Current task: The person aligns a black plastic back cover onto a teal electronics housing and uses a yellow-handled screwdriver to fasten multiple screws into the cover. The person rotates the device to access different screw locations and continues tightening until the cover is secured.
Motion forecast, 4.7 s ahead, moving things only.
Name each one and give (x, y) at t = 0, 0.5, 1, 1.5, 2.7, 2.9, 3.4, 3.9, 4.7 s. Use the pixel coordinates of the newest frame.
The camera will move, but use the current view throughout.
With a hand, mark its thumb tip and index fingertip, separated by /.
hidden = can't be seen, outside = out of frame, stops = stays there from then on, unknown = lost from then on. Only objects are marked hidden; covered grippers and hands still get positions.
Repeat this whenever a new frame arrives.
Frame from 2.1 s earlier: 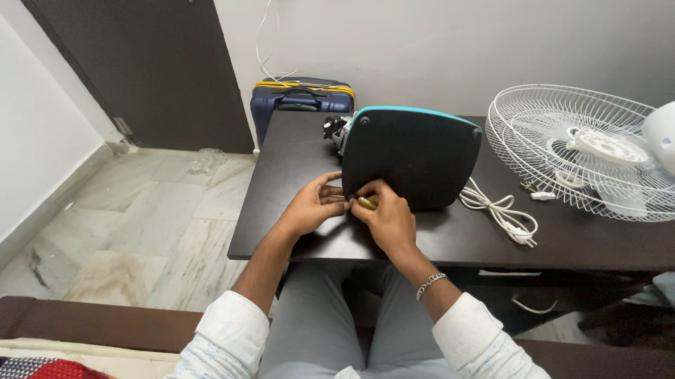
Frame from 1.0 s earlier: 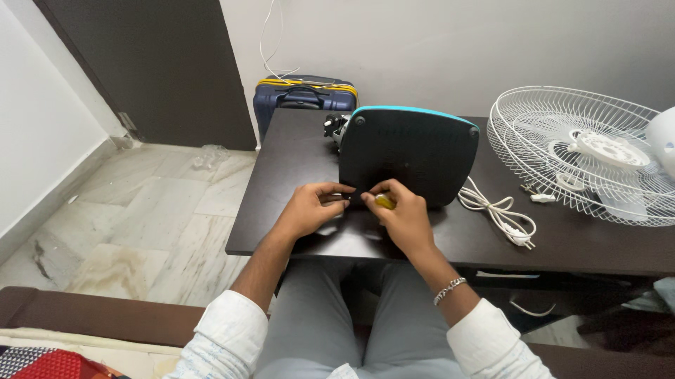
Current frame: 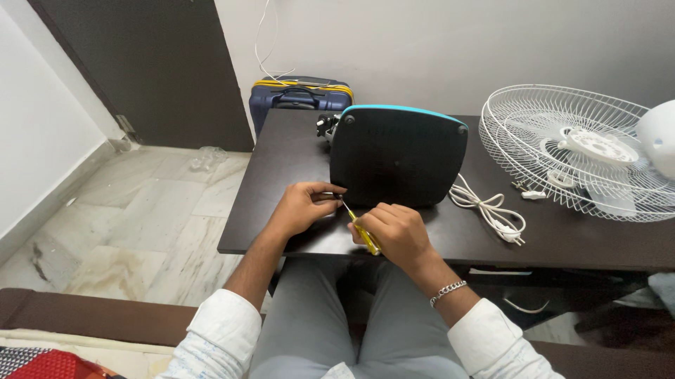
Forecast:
yellow-handled screwdriver: (364, 234) (361, 232) (361, 228) (359, 231) (341, 219) stops
right hand: (350, 223)/(366, 229) (346, 221)/(361, 225) (349, 224)/(351, 217) (352, 225)/(346, 218) (338, 251)/(320, 244) (343, 245)/(327, 250) (344, 243)/(329, 246) (343, 240)/(327, 243) (341, 247)/(330, 247)

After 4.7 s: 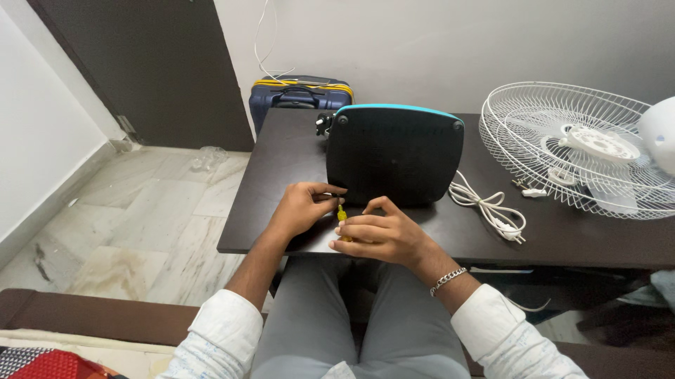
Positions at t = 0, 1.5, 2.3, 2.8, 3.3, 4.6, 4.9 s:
right hand: (341, 246)/(330, 246) (345, 241)/(330, 244) (342, 241)/(329, 235) (339, 244)/(324, 245) (345, 234)/(332, 237) (339, 244)/(327, 243) (344, 229)/(327, 235)

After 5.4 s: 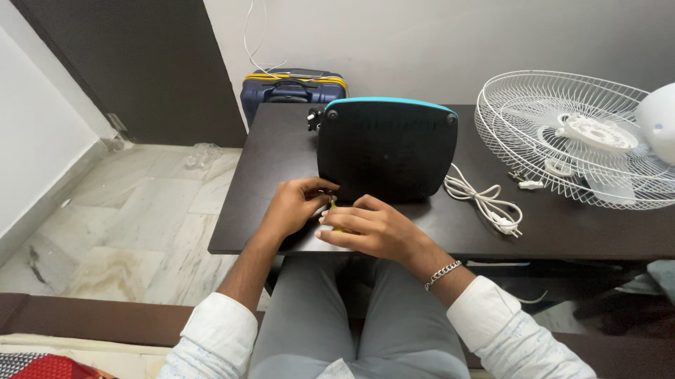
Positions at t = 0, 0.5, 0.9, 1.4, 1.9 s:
right hand: (337, 234)/(320, 233) (334, 231)/(324, 226) (335, 232)/(317, 224) (340, 240)/(318, 237) (338, 232)/(335, 229)

